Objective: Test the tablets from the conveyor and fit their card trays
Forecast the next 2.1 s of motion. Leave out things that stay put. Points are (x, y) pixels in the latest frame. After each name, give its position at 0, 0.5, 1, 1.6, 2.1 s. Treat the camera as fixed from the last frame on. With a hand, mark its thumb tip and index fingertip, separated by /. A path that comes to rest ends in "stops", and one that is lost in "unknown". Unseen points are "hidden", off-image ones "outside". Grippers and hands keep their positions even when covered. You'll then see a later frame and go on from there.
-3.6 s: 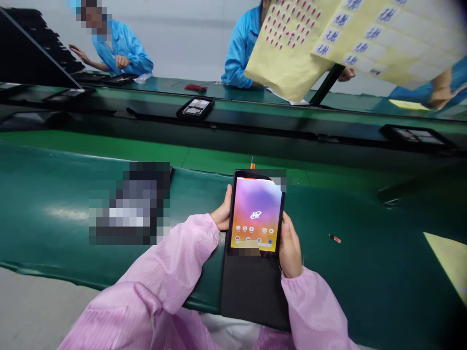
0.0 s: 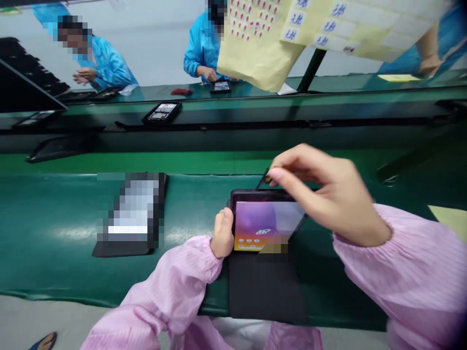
black tablet with colourful home screen: (266, 224) (243, 207) (240, 209) (237, 212) (233, 209)
small card with orange tab: (268, 179) (307, 225) (298, 228) stops
left hand: (228, 206)/(254, 215) (207, 188)/(233, 187) unknown
right hand: (279, 171)/(279, 174) (302, 226)/(311, 219) (225, 226)/(228, 197) (223, 264)/(231, 228) (230, 269)/(235, 238)

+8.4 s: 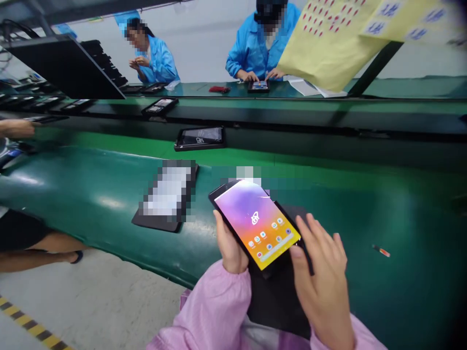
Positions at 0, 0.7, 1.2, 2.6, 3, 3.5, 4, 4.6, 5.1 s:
black tablet with colourful home screen: (255, 222) (290, 267) hidden (352, 147) stops
black foam pad: (281, 282) (281, 282) hidden (350, 154) stops
white-screen tablet on black pad: (167, 193) (167, 193) (167, 193) (167, 193) (167, 193) (169, 193) (234, 206) (275, 215) (273, 213)
film-covered black tablet on black pad: (201, 138) (201, 138) (213, 138) (89, 181) (123, 189) stops
left hand: (217, 210)/(240, 200) (248, 217)/(238, 194) (209, 142)/(195, 140) (86, 195)/(82, 195) (118, 209)/(111, 211) (143, 194)/(150, 190) (222, 254)/(214, 205) (267, 264)/(254, 219) (261, 251)/(250, 220)
right hand: (292, 249)/(296, 219) (311, 298)/(343, 265) unknown

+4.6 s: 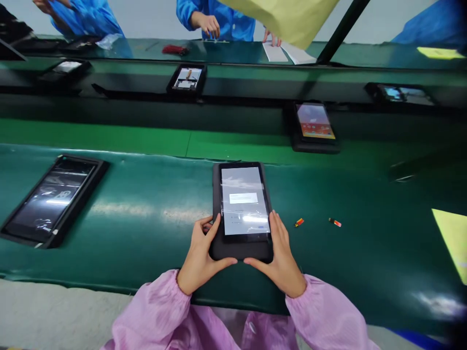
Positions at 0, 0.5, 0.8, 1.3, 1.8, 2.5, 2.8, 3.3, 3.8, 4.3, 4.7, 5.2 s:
left hand: (235, 258)/(220, 214) (229, 247)/(216, 216) (227, 243)/(216, 216) (224, 241)/(214, 213) (224, 242)/(215, 213) (223, 243)/(216, 213) (225, 246)/(217, 214) stops
right hand: (246, 255)/(273, 214) (244, 248)/(265, 205) (241, 238)/(250, 199) (241, 243)/(253, 199) (246, 257)/(258, 203) (250, 252)/(261, 212) (251, 252)/(265, 211) (258, 244)/(270, 209) (264, 220)/(269, 203) (261, 216)/(268, 199) (262, 210)/(268, 198) (261, 230)/(268, 198)

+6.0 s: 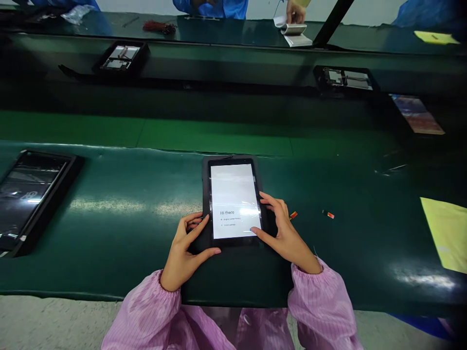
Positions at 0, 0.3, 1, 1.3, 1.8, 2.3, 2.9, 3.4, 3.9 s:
right hand: (254, 227)/(260, 194) (254, 227)/(260, 194) (255, 226)/(260, 195) (255, 226)/(260, 195) (259, 222)/(260, 196) (268, 236)/(254, 231) (261, 242)/(258, 221) (238, 221)/(242, 185) (247, 215)/(240, 199)

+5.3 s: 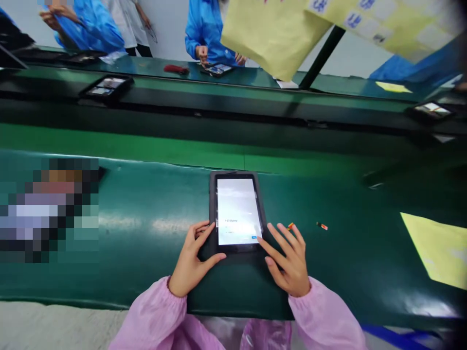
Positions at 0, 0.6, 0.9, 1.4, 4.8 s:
white-screen tablet on black pad: (238, 212) (238, 213) (238, 212) (242, 224) (382, 245)
left hand: (222, 253)/(217, 224) (221, 252)/(217, 223) (220, 252)/(212, 220) (223, 250)/(207, 222) unknown
right hand: (267, 252)/(258, 237) (259, 256)/(254, 238) (259, 254)/(256, 235) (263, 254)/(278, 232) (420, 285)/(407, 265)

